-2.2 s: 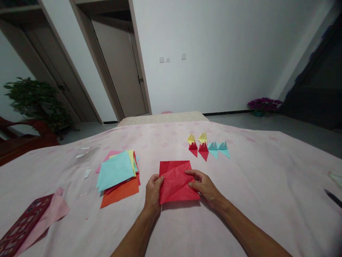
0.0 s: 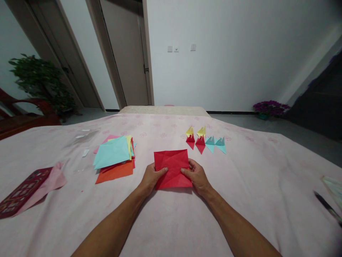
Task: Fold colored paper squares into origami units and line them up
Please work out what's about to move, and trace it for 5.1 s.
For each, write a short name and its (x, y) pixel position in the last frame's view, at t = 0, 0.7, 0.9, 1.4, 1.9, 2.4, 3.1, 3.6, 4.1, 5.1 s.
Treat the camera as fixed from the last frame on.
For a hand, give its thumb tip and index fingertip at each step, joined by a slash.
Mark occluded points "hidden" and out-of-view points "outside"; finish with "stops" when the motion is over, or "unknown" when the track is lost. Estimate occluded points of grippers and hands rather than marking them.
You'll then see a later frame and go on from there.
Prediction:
red paper square: (173, 169) (175, 168) (173, 173) (176, 173) (176, 165) (175, 164) (177, 163) (180, 165) (175, 165) (174, 151)
left hand: (169, 168)/(167, 165) (159, 167)/(159, 152) (161, 173)/(168, 163) (163, 177)/(168, 175) (164, 167)/(162, 171) (163, 165)/(158, 169) (174, 167)/(175, 168) (180, 167)/(179, 156) (165, 169)/(164, 156) (168, 148)/(169, 146)
right hand: (181, 169)/(181, 160) (190, 169)/(184, 166) (182, 174)/(179, 172) (189, 179)/(179, 173) (187, 169)/(185, 173) (187, 164)/(186, 157) (184, 170)/(180, 170) (185, 169)/(180, 159) (187, 165)/(184, 161) (186, 148)/(186, 152)

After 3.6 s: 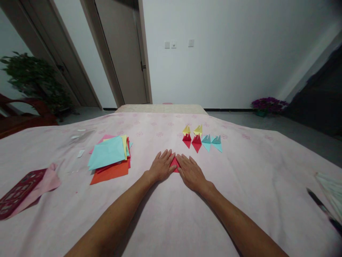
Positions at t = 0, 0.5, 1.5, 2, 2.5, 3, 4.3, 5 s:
red paper square: (175, 164) (170, 165) (168, 151) (168, 153) (167, 153) (165, 153) (168, 156) (170, 155)
left hand: (176, 166)/(175, 155) (161, 168)/(160, 156) (162, 148)/(164, 146) (167, 149)/(163, 147) (164, 149)/(160, 147) (165, 151)/(163, 148) (165, 153)/(169, 152) (165, 160)/(168, 153)
right hand: (180, 168)/(176, 158) (182, 164)/(179, 160) (180, 147)/(181, 152) (176, 152)/(178, 151) (185, 152)/(182, 146) (182, 159)/(176, 157) (179, 158)/(175, 158) (179, 161)/(174, 159)

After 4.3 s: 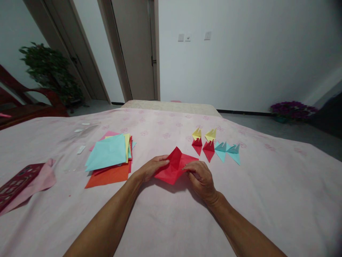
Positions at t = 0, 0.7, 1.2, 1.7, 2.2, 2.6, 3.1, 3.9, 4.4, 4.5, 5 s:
red paper square: (175, 166) (178, 166) (175, 168) (175, 167) (174, 169) (175, 172) (191, 155) (182, 157) (183, 159) stops
left hand: (172, 162)/(176, 160) (172, 171)/(175, 161) (168, 173)/(173, 164) (168, 172)/(173, 166) (170, 178)/(177, 172) (171, 180)/(178, 178) (173, 155)/(173, 149) (183, 164)/(180, 163) (177, 160)/(170, 152) (177, 161)/(171, 152) (178, 161)/(174, 156)
right hand: (189, 170)/(184, 170) (188, 175)/(183, 171) (190, 171)/(183, 169) (187, 176)/(180, 173) (184, 171)/(182, 169) (182, 172)/(179, 168) (198, 155)/(194, 160) (192, 156)/(192, 155) (190, 157)/(192, 157) (189, 157)/(191, 157) (189, 159)/(190, 159)

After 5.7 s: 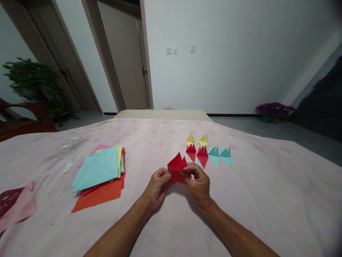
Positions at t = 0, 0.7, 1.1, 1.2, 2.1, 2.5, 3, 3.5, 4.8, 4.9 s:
red paper square: (177, 168) (179, 171) (177, 172) (177, 172) (165, 163) (171, 167) (174, 163) (179, 163) (173, 168) (172, 168)
right hand: (182, 171)/(184, 172) (183, 167)/(183, 169) (183, 168)/(186, 164) (183, 168)/(186, 161) (174, 185)/(172, 168) (181, 181)/(172, 178) (180, 171)/(179, 168) (183, 167)/(184, 171) (179, 172)/(180, 169) (179, 171)/(183, 161)

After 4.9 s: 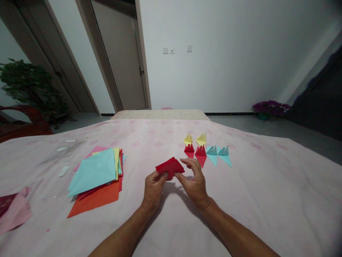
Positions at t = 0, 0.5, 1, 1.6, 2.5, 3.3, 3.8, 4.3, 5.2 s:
red paper square: (170, 168) (169, 170) (169, 171) (169, 174) (168, 176) (165, 165) stops
left hand: (169, 172)/(170, 169) (166, 167)/(167, 169) (159, 165)/(163, 172) (170, 177)/(169, 175) (164, 175)/(165, 184) (162, 171)/(162, 172) (163, 170)/(165, 170) stops
right hand: (177, 172)/(181, 162) (174, 172)/(175, 172) (176, 170)/(178, 175) (171, 175)/(173, 179) (181, 167)/(176, 170) (177, 173)/(180, 168) (177, 175)/(176, 165) (175, 177)/(175, 165) (177, 179)/(174, 166)

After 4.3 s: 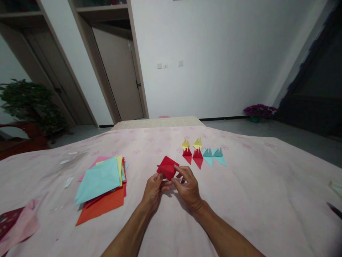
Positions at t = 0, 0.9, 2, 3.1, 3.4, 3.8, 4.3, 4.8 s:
left hand: (166, 173)/(168, 172) (165, 172)/(167, 173) (164, 171)/(166, 173) (163, 171)/(164, 173) (165, 172)/(167, 173) (167, 174)/(169, 174) (168, 175)/(170, 176) (168, 178)/(172, 179)
right hand: (175, 178)/(174, 166) (177, 179)/(173, 167) (176, 178)/(172, 167) (177, 178)/(173, 167) (177, 178)/(173, 167) (173, 179)/(170, 167) (173, 180)/(168, 169) (171, 183)/(167, 172)

